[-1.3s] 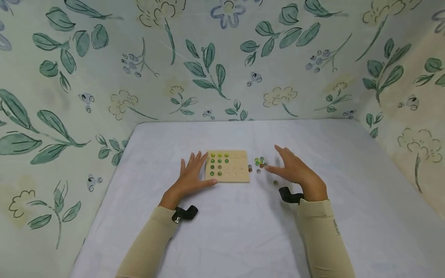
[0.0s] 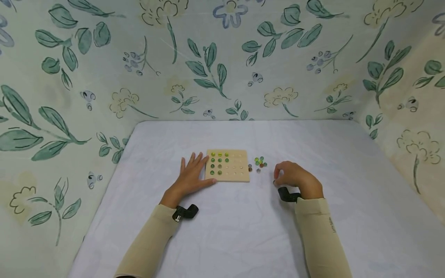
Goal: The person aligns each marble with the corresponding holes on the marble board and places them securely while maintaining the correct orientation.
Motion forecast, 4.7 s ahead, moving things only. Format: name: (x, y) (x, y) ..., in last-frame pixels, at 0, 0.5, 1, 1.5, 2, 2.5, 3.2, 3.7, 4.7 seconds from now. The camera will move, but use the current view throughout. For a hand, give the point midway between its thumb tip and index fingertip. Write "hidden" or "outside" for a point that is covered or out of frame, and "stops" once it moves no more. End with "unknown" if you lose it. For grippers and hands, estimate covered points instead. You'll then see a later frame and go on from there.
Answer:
dark brown marble: (275, 182) (275, 183) (274, 178) (263, 170) (251, 160) (242, 156) (233, 154) stops
right hand: (280, 183) (282, 184) (281, 176) (270, 171) (257, 162) (247, 157) (237, 155) stops

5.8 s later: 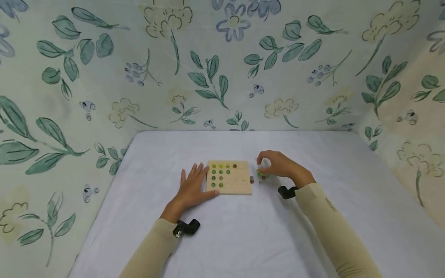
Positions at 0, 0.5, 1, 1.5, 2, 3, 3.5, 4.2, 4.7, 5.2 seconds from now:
green glass marble: hidden (267, 175) (267, 175) (267, 175) (267, 175) (267, 176) (268, 176) (265, 168) (252, 162) (244, 161)
right hand: (262, 169) (274, 176) (274, 179) (273, 179) (272, 178) (272, 179) (273, 179) (269, 169) (256, 164) (248, 163)

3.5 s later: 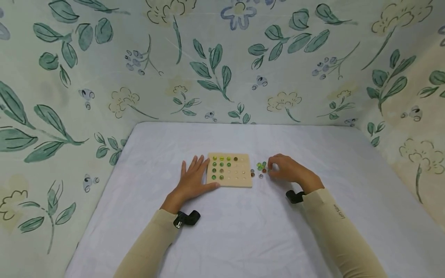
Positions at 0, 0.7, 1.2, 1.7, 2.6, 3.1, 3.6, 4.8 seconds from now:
green glass marble: (269, 170) (267, 162) (254, 156) (246, 155) (243, 158) stops
right hand: (274, 173) (270, 164) (257, 158) (249, 156) (247, 159) (246, 160) (246, 160) (251, 160)

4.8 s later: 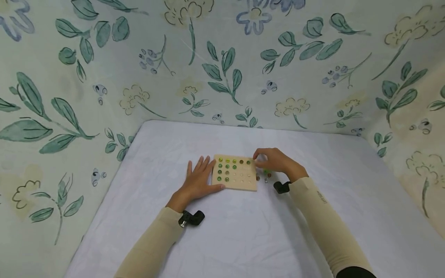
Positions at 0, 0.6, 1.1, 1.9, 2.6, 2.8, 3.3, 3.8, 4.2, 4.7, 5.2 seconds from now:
green glass marble: hidden hidden (270, 168) (270, 168) (271, 167) (271, 167) (271, 166) (260, 163) (252, 163) (244, 164) (242, 167)
right hand: (258, 163) (270, 166) (275, 168) (275, 170) (276, 171) (275, 171) (275, 168) (264, 166) (256, 166) (247, 166) (245, 168)

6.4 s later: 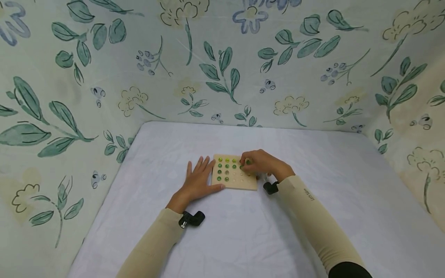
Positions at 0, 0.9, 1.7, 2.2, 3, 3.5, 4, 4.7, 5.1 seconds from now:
bright green glass marble: (265, 171) (265, 171) (265, 171) (265, 171) (265, 170) (265, 170) (264, 166) (252, 165) (249, 165)
right hand: (245, 169) (261, 164) (271, 169) (269, 172) (270, 174) (269, 173) (267, 169) (256, 166) (251, 167)

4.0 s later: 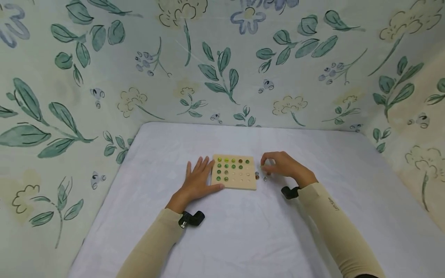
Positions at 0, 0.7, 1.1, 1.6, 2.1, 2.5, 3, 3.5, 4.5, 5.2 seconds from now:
bright green glass marble: (263, 166) (251, 164) (248, 165) stops
right hand: (266, 169) (255, 166) (250, 166) (250, 168) (251, 168) (250, 169) (251, 169) (259, 167) (273, 173) (274, 175)

